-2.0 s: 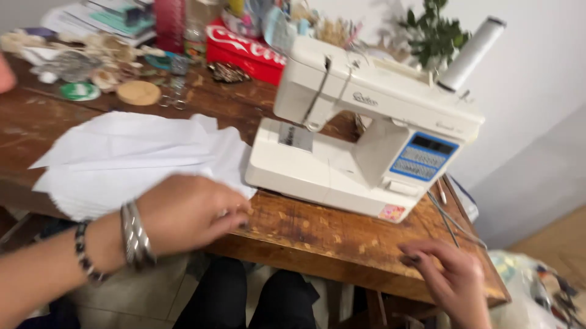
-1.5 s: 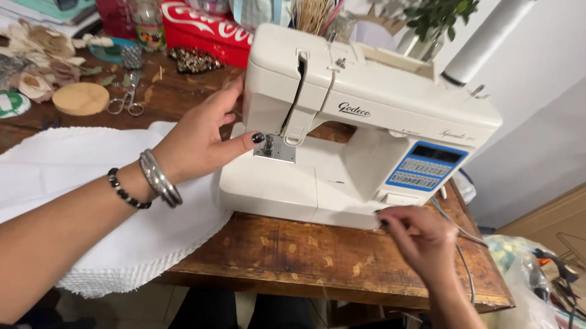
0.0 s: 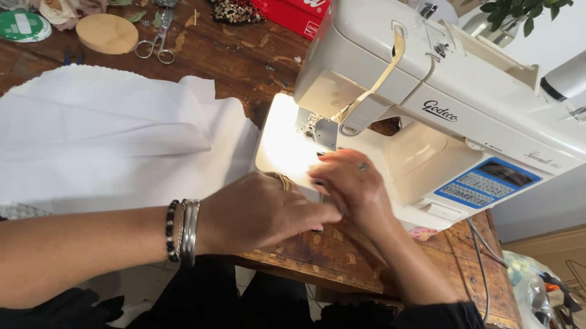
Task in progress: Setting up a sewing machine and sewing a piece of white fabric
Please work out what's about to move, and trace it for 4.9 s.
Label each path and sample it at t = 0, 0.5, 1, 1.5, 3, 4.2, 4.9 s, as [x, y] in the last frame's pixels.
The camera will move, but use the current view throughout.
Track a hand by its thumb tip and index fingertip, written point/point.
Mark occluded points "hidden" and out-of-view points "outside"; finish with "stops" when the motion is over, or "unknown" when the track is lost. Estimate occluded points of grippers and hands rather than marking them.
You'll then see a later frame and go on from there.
white needle thread: hidden [304, 128] [304, 138] [290, 137] [319, 148] [320, 130] [322, 137]
left hand: [313, 218]/[335, 214] [298, 130]/[286, 133] [298, 141]/[292, 143] [287, 142]/[283, 134] [310, 154]/[307, 146] [287, 122]/[282, 143] [295, 128]/[289, 140]
right hand: [314, 182]/[315, 176] [344, 180]/[341, 176] [343, 184]/[341, 178] [344, 155]/[346, 155] [332, 155]/[336, 154] [332, 129]/[334, 129] [332, 155]/[339, 159]

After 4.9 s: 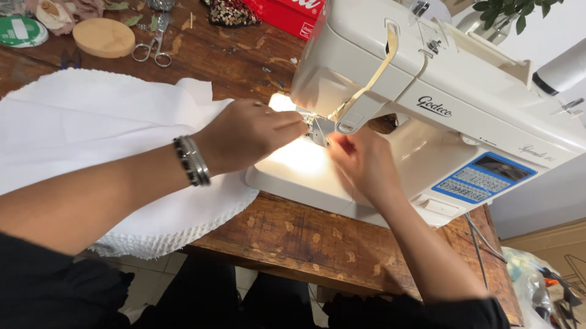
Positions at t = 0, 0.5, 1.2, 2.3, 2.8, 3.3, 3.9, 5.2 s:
white plastic sewing machine extension table: [295, 174] [290, 163] [230, 50] [272, 96] stops
metal bobbin case: hidden hidden hidden [303, 144] [302, 146] [281, 179] [267, 188] [283, 274]
small bobbin of white thread: hidden hidden hidden hidden hidden [279, 156] [279, 156] [380, 232]
white hinged bobbin compartment cover: hidden hidden [298, 144] [298, 164] [290, 161] stops
left hand: [294, 123]/[288, 135] [282, 159]/[264, 157] [217, 31]/[203, 35] [284, 166]/[291, 141] [291, 149]/[294, 150] [277, 179]/[266, 183] [260, 191]/[251, 192] [266, 283]/[266, 283]
right hand: [331, 150]/[338, 155] [433, 206]/[435, 190] [384, 222]/[390, 209] [386, 231]/[387, 224] [388, 232]/[389, 227] [383, 232]/[385, 229] [311, 186]/[296, 176] [375, 243]/[417, 230]

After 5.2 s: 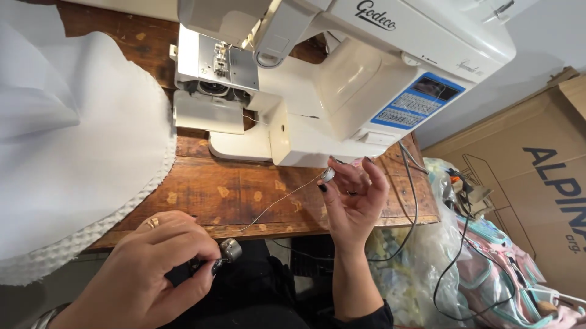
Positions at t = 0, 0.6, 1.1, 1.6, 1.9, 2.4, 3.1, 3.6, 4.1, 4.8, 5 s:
metal bobbin case: [230, 249] [237, 209] [242, 218] [239, 202] [235, 196] [226, 184] [232, 194] [235, 204] [233, 211] [229, 223] [228, 220]
small bobbin of white thread: [328, 174] [265, 202] [250, 217] hidden hidden hidden hidden hidden hidden hidden hidden
left hand: [212, 264]/[213, 263] [220, 212]/[227, 209] [223, 215]/[233, 210] [227, 208]/[225, 209] [240, 221]/[256, 198] [234, 197]/[240, 167] [235, 208]/[225, 187] [249, 210]/[242, 196] [243, 208]/[234, 203] [237, 238]/[228, 217] [228, 227]/[232, 212]
right hand: [324, 185]/[364, 165] [268, 209]/[270, 196] [256, 210]/[240, 206] [244, 217]/[242, 193] [251, 218]/[253, 213] [251, 208]/[253, 202] [270, 214]/[268, 217] [261, 256]/[251, 262] [272, 275]/[261, 278] [271, 266]/[263, 264] [268, 274]/[261, 272]

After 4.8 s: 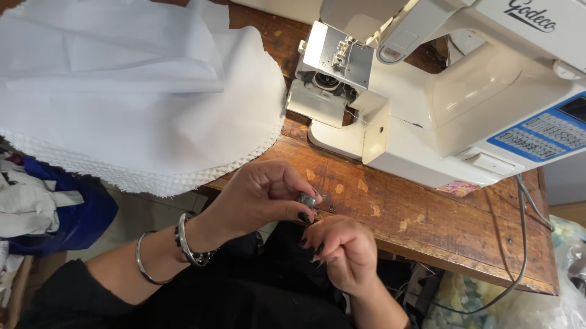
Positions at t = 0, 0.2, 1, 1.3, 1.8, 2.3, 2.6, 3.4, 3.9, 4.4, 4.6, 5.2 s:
metal bobbin case: [306, 200] [305, 195] hidden hidden [318, 85] [330, 90] [330, 92] hidden hidden [326, 85] stops
white needle thread: hidden hidden hidden hidden hidden hidden hidden [335, 70] [358, 154] [358, 194] [342, 71] [329, 66]
left hand: [308, 218]/[306, 197] [304, 204]/[311, 192] [303, 130]/[315, 124] [336, 87]/[334, 99] [321, 91]/[308, 73] [323, 79]/[311, 64] [324, 84]/[337, 43] [319, 71]/[311, 57] [342, 114]/[316, 127] [333, 188]/[334, 191] [322, 180]/[333, 177] [322, 67]/[301, 72]
right hand: [333, 252]/[325, 250] [329, 258]/[321, 256] [303, 250]/[308, 247] [297, 201]/[288, 200] [307, 209]/[294, 202] [300, 199]/[288, 195] [296, 200]/[285, 194] [339, 77]/[348, 79] [373, 175]/[364, 174] [371, 202]/[373, 197] [441, 178]/[448, 164] outside

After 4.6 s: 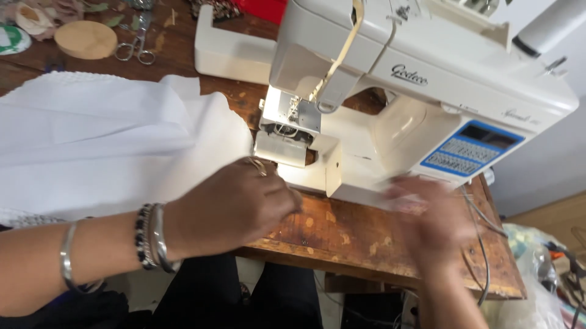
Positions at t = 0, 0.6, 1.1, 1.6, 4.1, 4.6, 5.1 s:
white needle thread: [291, 123] [284, 119] [289, 115] hidden hidden [278, 120] [285, 119]
left hand: [287, 213]/[297, 210] [278, 121]/[262, 126] [271, 113]/[266, 126] [317, 201]/[310, 199] unknown
right hand: [392, 201]/[395, 187] [558, 97]/[544, 91] [585, 93]/outside [317, 210]/[324, 200] unknown

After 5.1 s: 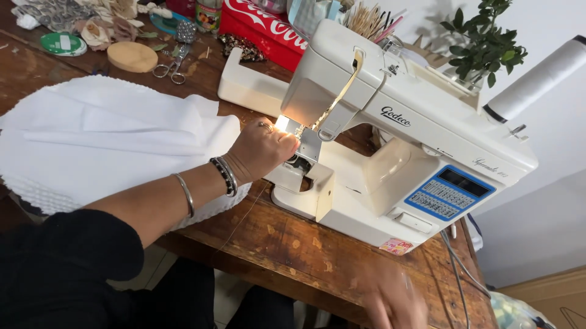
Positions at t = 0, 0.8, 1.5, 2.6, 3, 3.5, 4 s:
white needle thread: [300, 137] [300, 136] [302, 133] [302, 132] [301, 131] [300, 131] [313, 150]
left hand: [289, 139]/[280, 150] [293, 135]/[284, 147] [288, 133]/[284, 150] [290, 132]/[285, 147] [289, 131]/[283, 146] [292, 132]/[284, 146] [301, 159]/[308, 159]

